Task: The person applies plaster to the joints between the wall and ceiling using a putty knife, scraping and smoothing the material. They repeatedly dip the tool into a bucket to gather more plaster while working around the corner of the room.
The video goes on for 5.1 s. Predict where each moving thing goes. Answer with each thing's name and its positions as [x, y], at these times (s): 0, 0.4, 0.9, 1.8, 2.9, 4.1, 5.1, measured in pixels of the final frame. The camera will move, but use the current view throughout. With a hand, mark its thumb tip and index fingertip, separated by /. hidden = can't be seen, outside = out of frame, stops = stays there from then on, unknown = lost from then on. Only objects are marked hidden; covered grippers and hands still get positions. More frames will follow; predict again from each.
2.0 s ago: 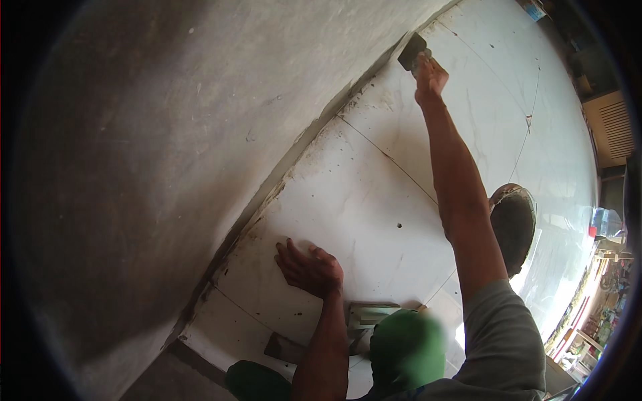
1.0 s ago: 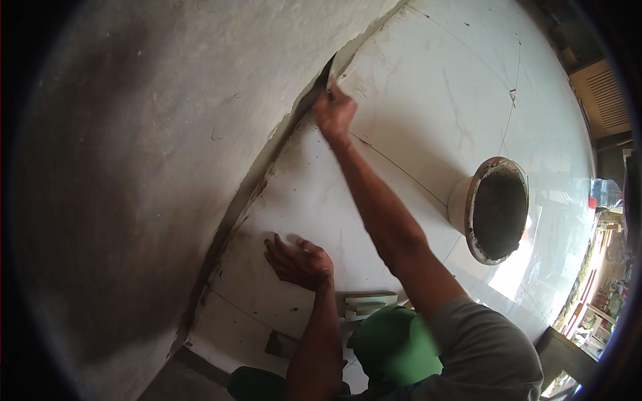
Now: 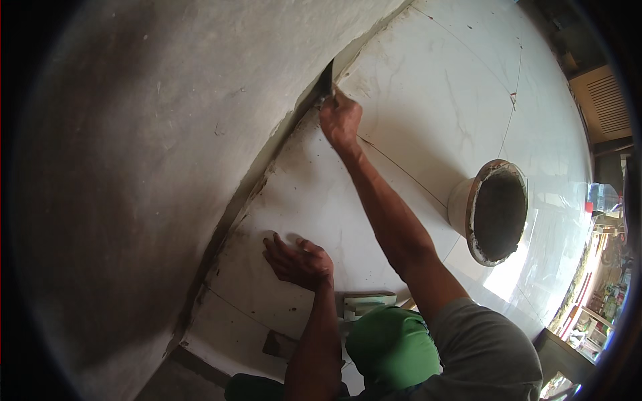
wide-blade putty knife: [327, 79] [307, 115] [347, 55] [373, 45] [291, 128] [219, 315] [219, 209]
left hand: [299, 241]/[276, 238] [297, 238]/[276, 237] [299, 241]/[277, 236] [301, 240]/[277, 237] [302, 241]/[281, 235] [256, 343]/[231, 335] [249, 340]/[228, 336]
right hand: [330, 96]/[330, 84] [322, 133]/[322, 119] [347, 68]/[347, 61] [374, 55]/[373, 61] [297, 144]/[299, 144] [234, 317]/[228, 310] [229, 197]/[224, 197]

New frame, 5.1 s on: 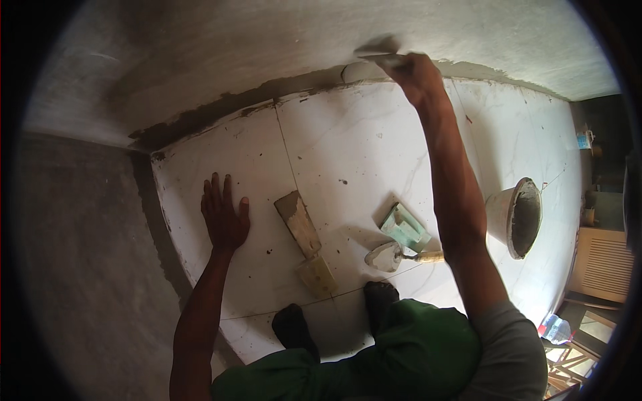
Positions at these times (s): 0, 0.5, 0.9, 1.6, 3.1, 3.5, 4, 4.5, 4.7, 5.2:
wide-blade putty knife: [380, 57] [398, 71] [318, 81] [382, 67] [296, 79] [245, 141] [290, 161] [205, 181] [179, 170] [151, 163]
left hand: [244, 200]/[228, 176] [247, 199]/[230, 175] [247, 199]/[230, 175] [243, 199]/[228, 177] [245, 198]/[230, 177] [244, 197]/[229, 178] [297, 182]/[300, 175] [210, 187]/[209, 181] [183, 180]/[183, 183] [155, 168]/[157, 175]
right hand: [403, 56]/[392, 55] [395, 81]/[393, 80] [313, 95]/[314, 93] [375, 74]/[376, 79] [281, 91]/[289, 96] [255, 156]/[255, 157] [313, 178]/[300, 172] [413, 143]/[414, 136] [443, 151]/[448, 144] [444, 155]/[448, 147]

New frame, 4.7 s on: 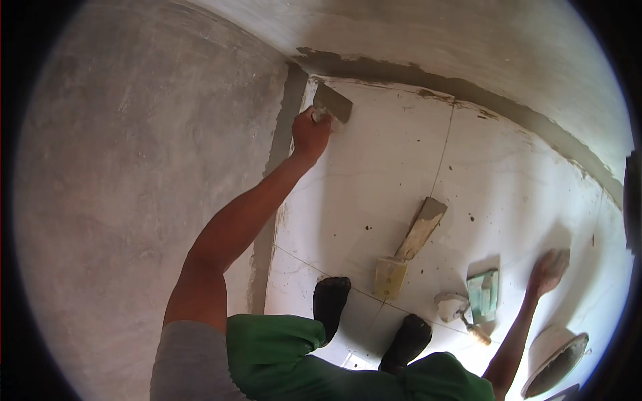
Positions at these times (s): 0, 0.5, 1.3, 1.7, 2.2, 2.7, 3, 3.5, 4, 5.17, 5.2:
wide-blade putty knife: [331, 104] [305, 83] [299, 74] [317, 73] [298, 75] [308, 68] [338, 69] [295, 77] [301, 73] [353, 66] [362, 66]
left hand: [330, 115]/[328, 118] [308, 89]/[307, 96] [306, 81]/[303, 89] [320, 80]/[319, 91] [303, 81]/[302, 95] [317, 75]/[311, 78] [351, 75]/[342, 73] [302, 82]/[298, 92] [306, 81]/[302, 82] [371, 73]/[350, 64] [378, 73]/[355, 64]

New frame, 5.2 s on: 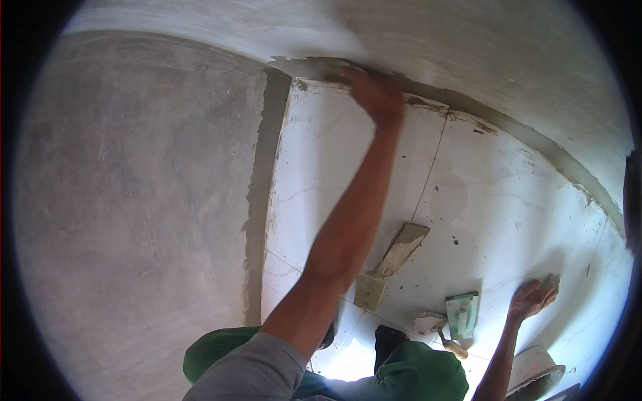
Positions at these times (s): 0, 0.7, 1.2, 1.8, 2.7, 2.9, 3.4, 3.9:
wide-blade putty knife: [356, 68] [280, 64] [393, 86] [290, 76] [311, 72] [332, 72] [374, 80] [422, 87]
left hand: [374, 76]/[348, 65] [293, 75]/[288, 62] [400, 107]/[386, 85] [298, 86]/[289, 77] [325, 81]/[322, 73] [341, 84]/[336, 74] [391, 91]/[378, 79] [444, 99]/[410, 80]

